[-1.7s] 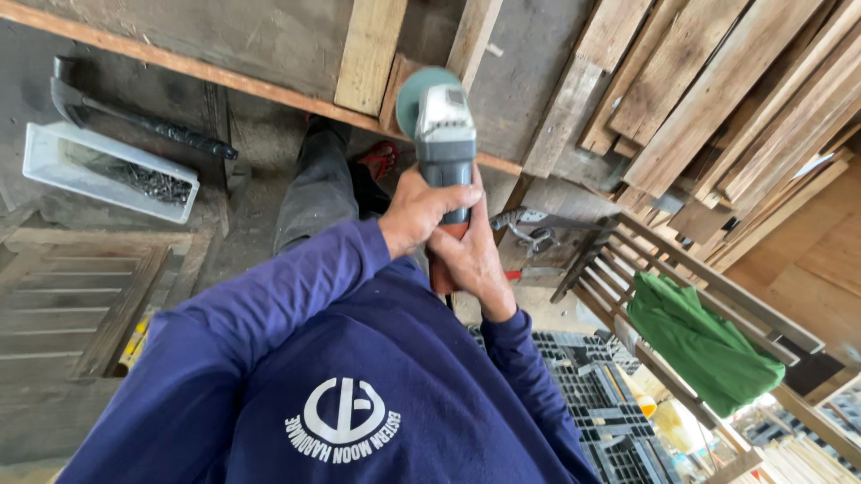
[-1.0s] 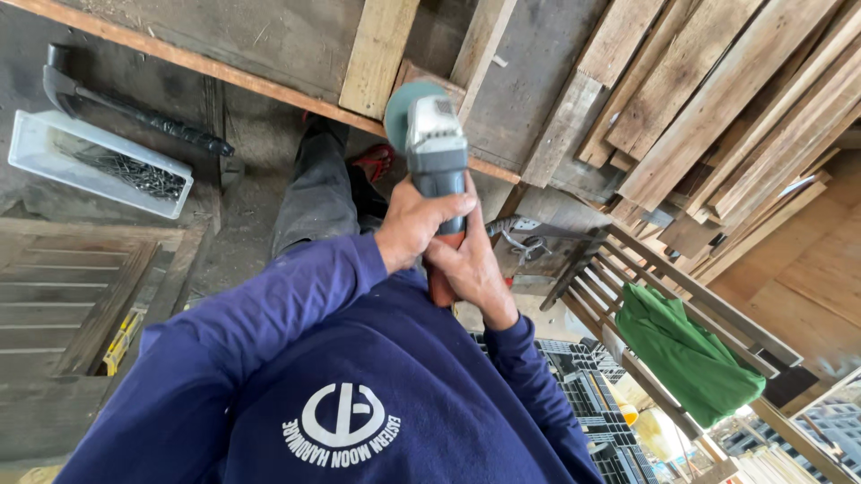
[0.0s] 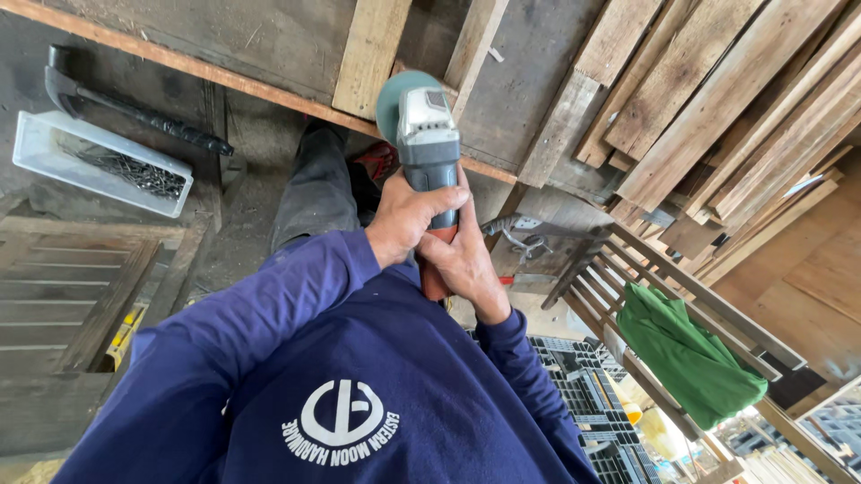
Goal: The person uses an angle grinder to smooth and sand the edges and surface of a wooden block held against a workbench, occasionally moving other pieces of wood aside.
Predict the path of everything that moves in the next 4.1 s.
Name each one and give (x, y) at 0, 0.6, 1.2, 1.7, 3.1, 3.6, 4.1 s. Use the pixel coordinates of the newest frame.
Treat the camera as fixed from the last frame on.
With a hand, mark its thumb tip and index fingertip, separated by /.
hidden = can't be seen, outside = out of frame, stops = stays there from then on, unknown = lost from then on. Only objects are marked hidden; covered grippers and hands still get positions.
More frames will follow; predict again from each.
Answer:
angle grinder with green disc: (430, 171) (442, 168) (455, 182) (455, 194) (429, 196) (429, 172) (422, 197)
left hand: (455, 198)/(449, 183) (465, 202)/(457, 190) (479, 208)/(471, 192) (481, 216)/(478, 196) (455, 214)/(452, 194) (453, 203)/(452, 187) (452, 212)/(446, 190)
right hand: (419, 240)/(456, 170) (427, 242)/(464, 175) (434, 249)/(474, 185) (434, 247)/(482, 183) (415, 251)/(459, 182) (416, 243)/(456, 174) (408, 250)/(448, 174)

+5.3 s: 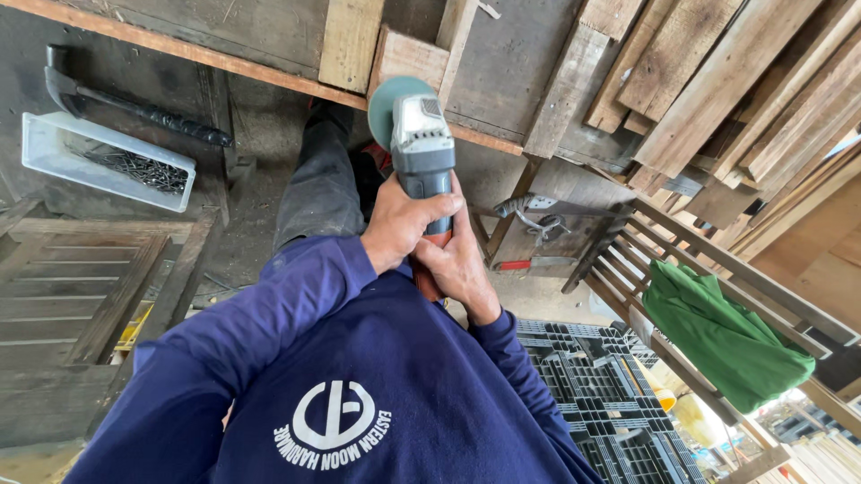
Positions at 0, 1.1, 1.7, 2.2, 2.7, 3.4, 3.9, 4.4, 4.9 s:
angle grinder with green disc: (424, 175) (429, 190) (424, 186) (422, 170) (412, 174) (426, 174) (422, 165) (432, 187) (471, 140)
left hand: (452, 202)/(441, 182) (461, 208)/(450, 185) (454, 207)/(445, 186) (446, 202)/(443, 185) (438, 203)/(438, 182) (450, 201)/(449, 179) (450, 195)/(449, 174) (457, 213)/(453, 190) (501, 167)/(493, 147)
right hand: (413, 243)/(447, 175) (415, 245)/(452, 171) (411, 242)/(447, 172) (409, 243)/(450, 175) (408, 243)/(452, 171) (414, 238)/(460, 167) (415, 234)/(458, 161) (417, 248)/(462, 179) (452, 203)/(500, 135)

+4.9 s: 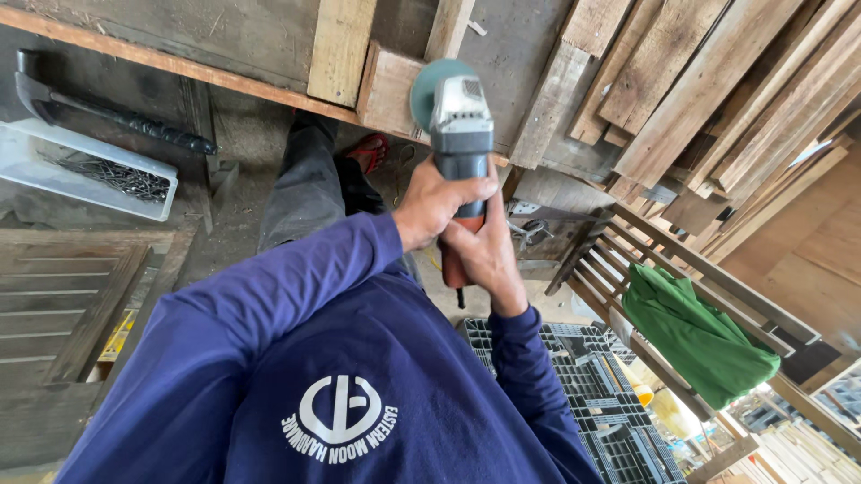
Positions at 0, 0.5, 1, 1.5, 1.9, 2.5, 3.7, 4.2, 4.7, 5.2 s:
angle grinder with green disc: (460, 159) (454, 187) (444, 170) (447, 182) (468, 142) (501, 146) (572, 13) (587, 6) (568, 87) outside
left hand: (489, 185)/(481, 164) (481, 214)/(471, 193) (469, 195)/(465, 177) (473, 210)/(467, 186) (495, 173)/(488, 155) (526, 179)/(515, 149) (610, 47)/(594, 24) (630, 33)/(613, 11) (614, 107)/(607, 91) outside
right hand: (443, 220)/(487, 153) (433, 246)/(479, 182) (431, 235)/(472, 168) (429, 244)/(474, 175) (444, 208)/(492, 142) (459, 200)/(508, 152) (556, 102)/(604, 1) (571, 89)/outside (583, 161)/(603, 61) outside

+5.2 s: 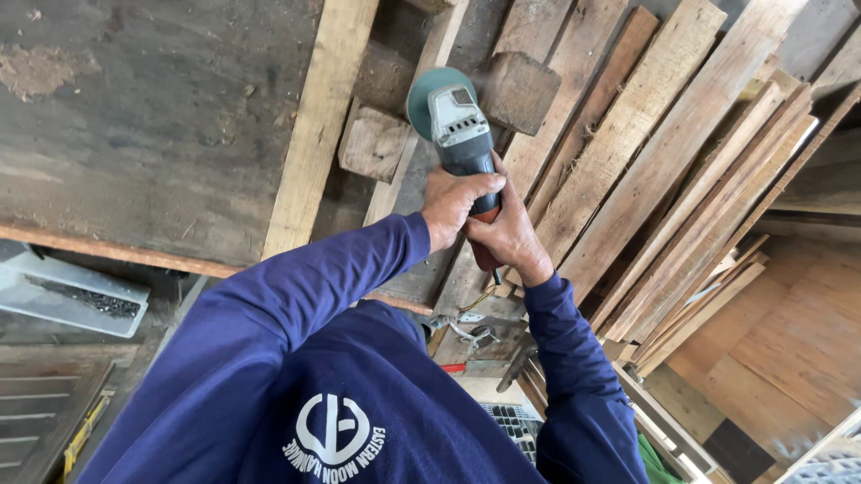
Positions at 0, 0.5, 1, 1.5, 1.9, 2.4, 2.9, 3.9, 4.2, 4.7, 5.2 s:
angle grinder with green disc: (467, 159) (499, 72) (527, 0) (513, 38) (523, 6) (505, 46) (513, 10) outside outside outside outside
left hand: (495, 179)/(487, 163) (529, 91)/(517, 81) (556, 20)/(545, 30) (542, 57)/(531, 60) (550, 27)/(542, 41) (539, 58)/(532, 64) (539, 27)/(533, 38) outside/(532, 10) outside/(538, 3) outside outside
right hand: (460, 222)/(488, 149) (484, 135)/(520, 69) (509, 64)/(530, 25) (505, 102)/(525, 59) (510, 73)/(525, 37) (497, 105)/(516, 55) (500, 81)/(533, 15) (500, 41)/(516, 1) (507, 29)/outside (504, 24)/outside (514, 30)/outside

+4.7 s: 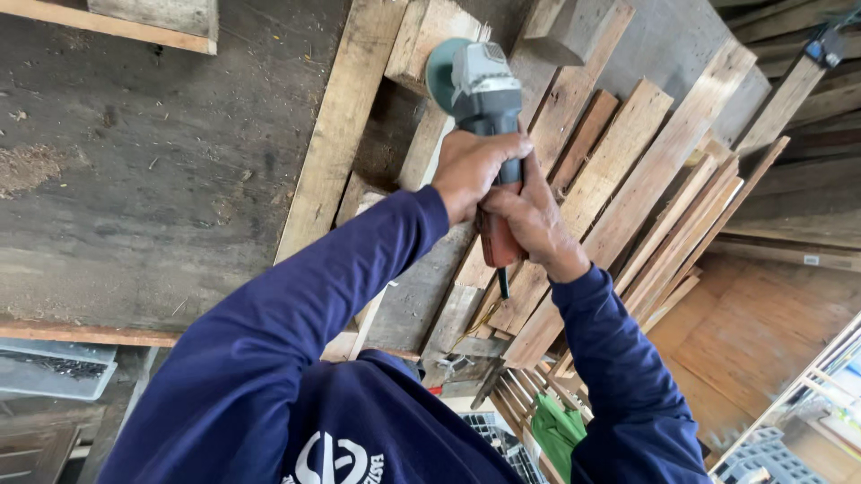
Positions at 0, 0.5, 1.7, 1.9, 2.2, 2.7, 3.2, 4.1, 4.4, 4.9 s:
angle grinder with green disc: (488, 129) (499, 118) (508, 93) (507, 92) (499, 85) (497, 87) (503, 111) (501, 114) (497, 126) (506, 140)
left hand: (524, 139)/(521, 147) (529, 133)/(523, 136) (541, 102)/(532, 97) (541, 101)/(535, 101) (535, 95)/(526, 92) (534, 99)/(521, 94) (540, 127)/(527, 120) (538, 128)/(524, 120) (536, 139)/(527, 132) (541, 157)/(529, 147)
right hand: (487, 194)/(503, 138) (496, 189)/(521, 118) (514, 155)/(539, 69) (514, 154)/(537, 69) (510, 150)/(529, 65) (509, 152)/(531, 64) (506, 179)/(530, 93) (506, 181)/(530, 94) (501, 190)/(524, 103) (505, 204)/(532, 117)

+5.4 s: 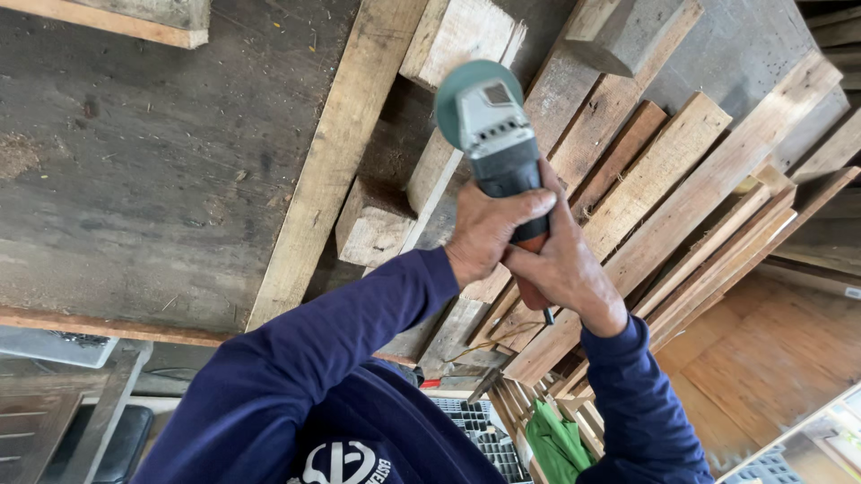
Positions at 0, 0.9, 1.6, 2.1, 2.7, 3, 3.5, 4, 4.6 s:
angle grinder with green disc: (509, 172) (519, 153) (512, 145) (504, 130) (503, 104) (518, 88) (529, 144) (538, 112) (517, 121)
left hand: (544, 198)/(537, 175) (556, 182)/(547, 163) (549, 170)/(539, 150) (541, 155)/(533, 139) (540, 125)/(527, 104) (557, 105)/(545, 90) (564, 170)/(555, 153) (572, 137)/(559, 124) (552, 137)/(546, 125)
right hand: (505, 250)/(547, 154) (512, 234)/(558, 139) (514, 225)/(552, 129) (505, 209)/(543, 111) (507, 183)/(547, 81) (510, 168)/(551, 56) (522, 219)/(563, 128) (524, 193)/(572, 105) (509, 192)/(552, 97)

